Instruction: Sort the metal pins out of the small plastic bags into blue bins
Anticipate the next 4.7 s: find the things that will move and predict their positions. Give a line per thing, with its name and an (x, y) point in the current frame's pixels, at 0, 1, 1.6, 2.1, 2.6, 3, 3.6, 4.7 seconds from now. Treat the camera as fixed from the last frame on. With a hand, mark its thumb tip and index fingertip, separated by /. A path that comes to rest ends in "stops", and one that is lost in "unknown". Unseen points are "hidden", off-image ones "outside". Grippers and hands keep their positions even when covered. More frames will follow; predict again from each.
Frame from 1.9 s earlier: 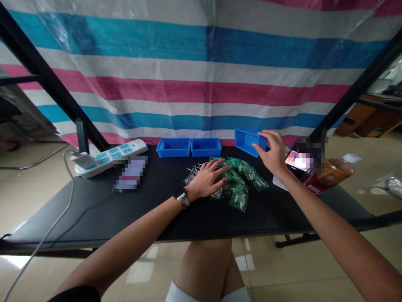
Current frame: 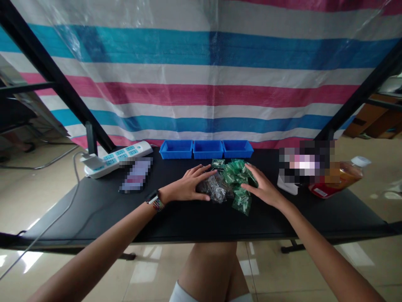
pile of green and clear pin bags: (226, 181) (216, 172) (219, 172) (216, 175) (215, 176) stops
green bag of pins: (242, 201) (235, 211) stops
left hand: (211, 200)/(217, 171) (218, 183)/(217, 175) (212, 172)/(206, 162) (216, 193)/(215, 164) (220, 192)/(214, 169) (211, 174)/(213, 161) (207, 154)/(213, 152) (189, 153)/(187, 150)
right hand: (243, 185)/(244, 164) (218, 183)/(214, 170) (221, 164)/(221, 162) (219, 174)/(218, 160) (208, 177)/(207, 167) (228, 157)/(225, 152) (237, 154)/(230, 152) (238, 155)/(235, 152)

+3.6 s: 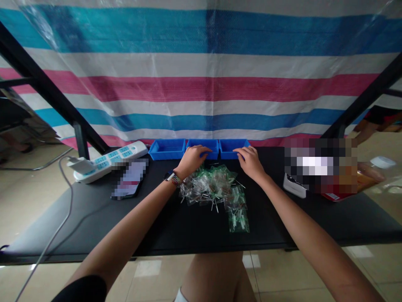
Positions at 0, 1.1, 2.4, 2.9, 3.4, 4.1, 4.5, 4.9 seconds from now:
blue plastic bin: (235, 148) (234, 148) (244, 148) stops
blue plastic bin: (202, 148) (203, 149) (213, 149) stops
blue plastic bin: (167, 149) (169, 149) (180, 149) stops
left hand: (206, 154)/(213, 152) (187, 154)/(184, 150) (196, 153)/(193, 147) (210, 168)/(212, 166) (217, 170)/(215, 171) (216, 165)/(214, 162) (216, 166)/(216, 159) (213, 166)/(218, 162)
right hand: (239, 154)/(231, 152) (240, 154)/(237, 152) (250, 154)/(247, 145) (221, 184)/(220, 178) (223, 166)/(224, 168) (224, 170)/(217, 168) (223, 164)/(224, 157) (220, 169)/(225, 159)

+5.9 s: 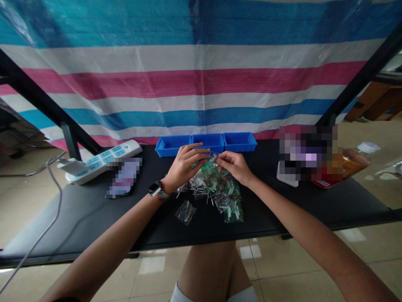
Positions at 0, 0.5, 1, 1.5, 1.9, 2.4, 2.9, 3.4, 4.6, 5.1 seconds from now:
small clear bag of pins: (213, 159) (194, 144) (184, 145) (174, 146) (174, 146) (174, 146) (174, 146) (174, 146) hidden hidden
small clear bag of pins: (186, 212) (186, 212) (188, 215) (206, 164) (210, 162) (212, 161) (210, 158) (210, 159) (178, 150) (177, 147)
left hand: (204, 161)/(211, 157) (190, 146)/(190, 147) (166, 138)/(167, 139) (200, 159)/(204, 160) (208, 162)/(209, 157) (209, 166)/(214, 165) (208, 163)/(210, 152) (207, 165)/(212, 163) (183, 148)/(187, 143) (209, 166)/(213, 164)
right hand: (215, 161)/(217, 162) (211, 176)/(210, 176) (195, 222)/(186, 216) (209, 166)/(209, 168) (209, 166)/(212, 159) (213, 164)/(212, 155) (212, 163)/(214, 158) (212, 164)/(214, 156) (216, 163)/(217, 160) (219, 159)/(216, 160)

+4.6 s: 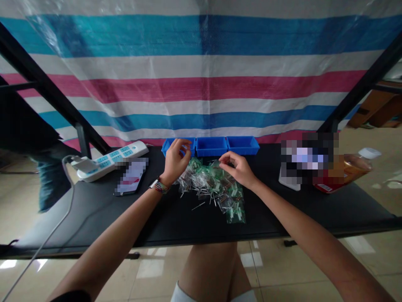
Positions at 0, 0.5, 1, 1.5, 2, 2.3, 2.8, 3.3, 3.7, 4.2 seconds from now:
small clear bag of pins: hidden (216, 163) (215, 159) (215, 160) (189, 144) (187, 145) (184, 146) (181, 148) stops
small clear bag of pins: hidden hidden hidden hidden hidden hidden (229, 175) (220, 166) (213, 164) (216, 162)
left hand: (188, 150)/(192, 145) (213, 167)/(216, 165) (210, 164)/(216, 155) (210, 161)/(211, 162) (189, 145)/(185, 143) (178, 138)/(175, 139) (180, 145)/(180, 144) (214, 172)/(221, 168) (214, 167)/(212, 169) (207, 163)/(217, 156)
right hand: (219, 165)/(220, 162) (222, 161)/(219, 161) (218, 163)/(219, 154) (222, 160)/(218, 156) (227, 157)/(224, 155) (230, 156)/(227, 156) (229, 174)/(233, 172) (221, 167)/(226, 166) (219, 169)/(216, 164) (221, 163)/(220, 162)

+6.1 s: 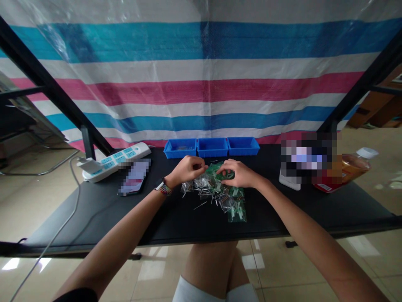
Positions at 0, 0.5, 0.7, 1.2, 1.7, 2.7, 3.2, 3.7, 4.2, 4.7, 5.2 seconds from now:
small clear bag of pins: (220, 177) (222, 162) (219, 164) (218, 166) (218, 167) (219, 160) (204, 146) (188, 147) stops
small green bag of pins: hidden hidden hidden hidden hidden hidden hidden (226, 168) (227, 159) (220, 160) (221, 160)
left hand: (208, 168)/(200, 173) (214, 173)/(224, 168) (215, 174)/(221, 171) (218, 169)/(217, 166) (215, 168)/(214, 174) (213, 168)/(222, 165) (203, 151)/(199, 148) (175, 139)/(175, 139) (205, 159)/(207, 150) (215, 166)/(216, 165) (212, 163)/(215, 156)
right hand: (222, 183)/(217, 177) (224, 166)/(222, 159) (224, 164)/(222, 160) (220, 166)/(221, 165) (216, 170)/(220, 171) (220, 165)/(218, 158) (230, 155)/(228, 155) (223, 174)/(222, 165) (222, 163)/(223, 157) (224, 158)/(219, 161) (221, 160)/(226, 166)

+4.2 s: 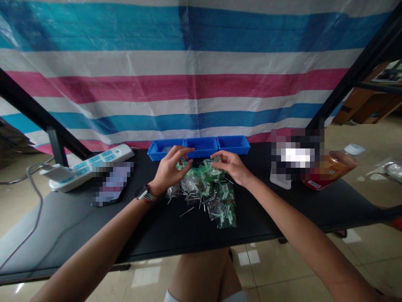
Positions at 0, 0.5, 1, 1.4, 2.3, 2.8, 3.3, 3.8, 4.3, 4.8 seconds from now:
small green bag of pins: (215, 161) (206, 163) (207, 163) (207, 162) (231, 145) stops
small green bag of pins: hidden hidden hidden hidden hidden (209, 170) (209, 161) (206, 162) (206, 165) (203, 160)
left hand: (191, 161)/(194, 151) (201, 168)/(203, 168) (199, 165)/(202, 158) (200, 167)/(205, 164) (204, 174)/(206, 171) (205, 174)/(206, 171) (202, 171)/(211, 163) (202, 167)/(203, 160) (200, 170)/(209, 165) (204, 164)/(197, 172)
right hand: (210, 165)/(211, 158) (211, 160)/(206, 163) (208, 162)/(214, 168) (214, 157)/(210, 164) (220, 160)/(221, 160) (209, 175)/(207, 165) (213, 161)/(213, 152) (206, 166)/(208, 167) (207, 166)/(212, 168) (209, 163)/(209, 158)

